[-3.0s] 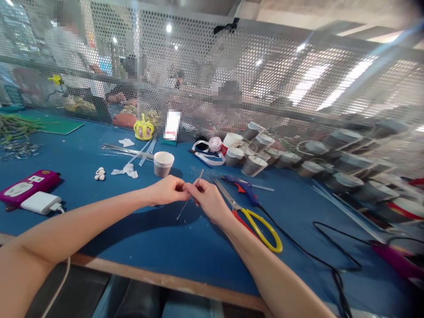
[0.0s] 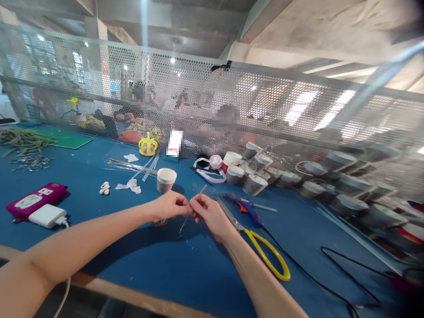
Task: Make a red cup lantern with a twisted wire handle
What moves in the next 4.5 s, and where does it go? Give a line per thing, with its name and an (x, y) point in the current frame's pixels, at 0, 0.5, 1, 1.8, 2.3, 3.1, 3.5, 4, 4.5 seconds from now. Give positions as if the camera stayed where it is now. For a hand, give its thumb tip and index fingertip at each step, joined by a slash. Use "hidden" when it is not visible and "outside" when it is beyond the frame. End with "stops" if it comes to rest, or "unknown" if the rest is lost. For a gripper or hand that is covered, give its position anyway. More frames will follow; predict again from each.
left hand: (194, 210)/(187, 214) (190, 209)/(189, 212) (194, 212)/(188, 215) (195, 212)/(189, 216) (188, 213)/(188, 214) (192, 213)/(187, 216) (193, 212)/(187, 216) (182, 211)/(184, 216) (190, 213)/(187, 218)

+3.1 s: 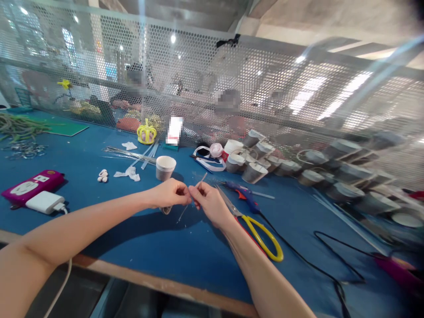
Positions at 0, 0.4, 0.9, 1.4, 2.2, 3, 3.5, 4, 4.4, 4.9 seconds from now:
thin metal wire: (192, 196) (192, 195) (192, 193) (191, 195) (190, 203) (194, 193) (193, 189) (186, 163) (183, 162) (177, 155)
bundle of brown ribbon: (166, 209) (166, 209) (165, 209) (165, 209) (166, 212) (165, 209) (166, 208) (170, 207) (181, 220) (203, 205)
left hand: (191, 200)/(187, 203) (193, 198)/(187, 203) (182, 198)/(184, 203) (189, 200)/(186, 205) (190, 207)/(187, 208) (191, 199)/(186, 203) (195, 196)/(188, 200) (189, 165)/(185, 173) (186, 163)/(183, 168) (181, 155)/(177, 163)
right hand: (187, 186)/(195, 196) (188, 186)/(192, 194) (189, 187)/(193, 195) (186, 188)/(194, 198) (197, 181)/(196, 186) (189, 187)/(193, 194) (191, 183)/(192, 191) (180, 197)/(179, 201) (179, 195)/(177, 202) (207, 175)/(207, 174)

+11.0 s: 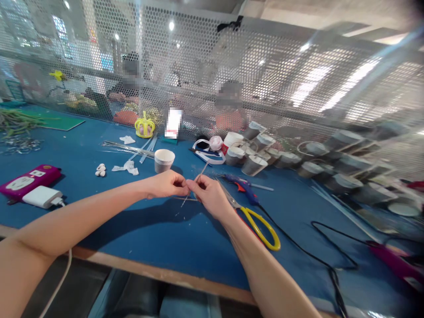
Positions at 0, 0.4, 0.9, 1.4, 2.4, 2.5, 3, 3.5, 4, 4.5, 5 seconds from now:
bundle of brown ribbon: (191, 200) (190, 201) (190, 199) (190, 203) (191, 203) (190, 203) (189, 210) stops

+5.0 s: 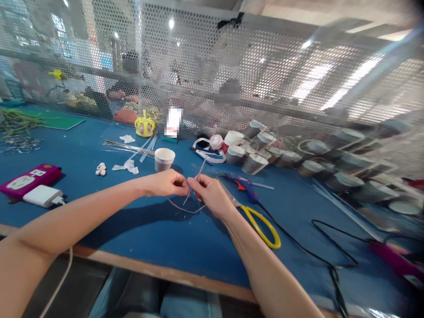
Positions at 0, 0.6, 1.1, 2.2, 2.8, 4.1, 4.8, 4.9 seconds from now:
bundle of brown ribbon: (189, 211) (189, 211) (190, 211) (189, 208) (189, 207) (189, 205) stops

